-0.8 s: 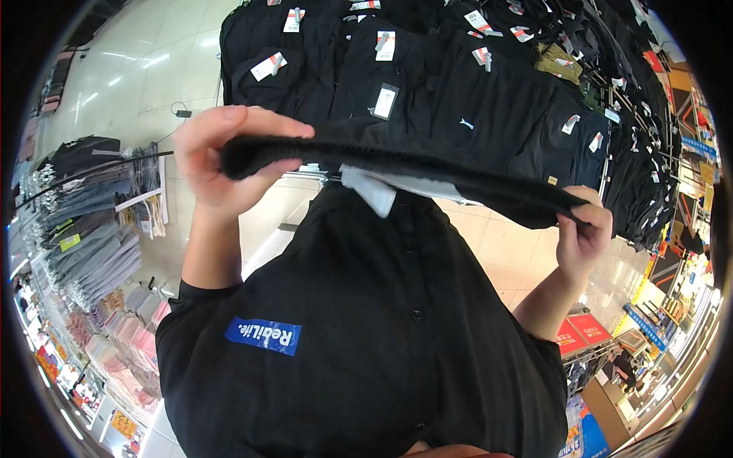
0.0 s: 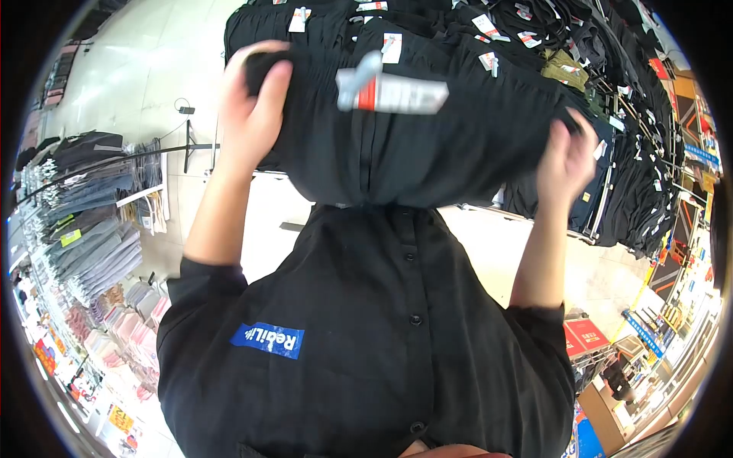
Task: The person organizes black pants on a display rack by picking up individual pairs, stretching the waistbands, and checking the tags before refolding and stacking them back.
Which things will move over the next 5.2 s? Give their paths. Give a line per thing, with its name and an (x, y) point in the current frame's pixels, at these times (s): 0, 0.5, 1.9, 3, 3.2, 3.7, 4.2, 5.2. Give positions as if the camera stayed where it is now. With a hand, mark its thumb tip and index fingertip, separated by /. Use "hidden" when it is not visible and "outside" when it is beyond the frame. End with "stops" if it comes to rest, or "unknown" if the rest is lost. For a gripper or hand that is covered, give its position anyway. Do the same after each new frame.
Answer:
black pants with red-and-white tag: (395, 143) (381, 111) (384, 105) stops
black pants with small white logo: (275, 83) (275, 83) (211, 87) (109, 137) (94, 143) (193, 85) (253, 78) (307, 80)
left hand: (284, 66)/(277, 45) (364, 168)/(357, 169) (263, 170)/(264, 169) (164, 155)/(145, 145) (153, 183)/(137, 168) (172, 44)/(170, 34) (269, 142)/(269, 132) (399, 161)/(401, 162)
right hand: (553, 122)/(565, 109) (395, 158)/(397, 155) (266, 90)/(271, 79) (287, 133)/(291, 114) (295, 158)/(296, 139) (300, 16)/(315, 3) (315, 132)/(323, 128) (459, 232)/(458, 233)

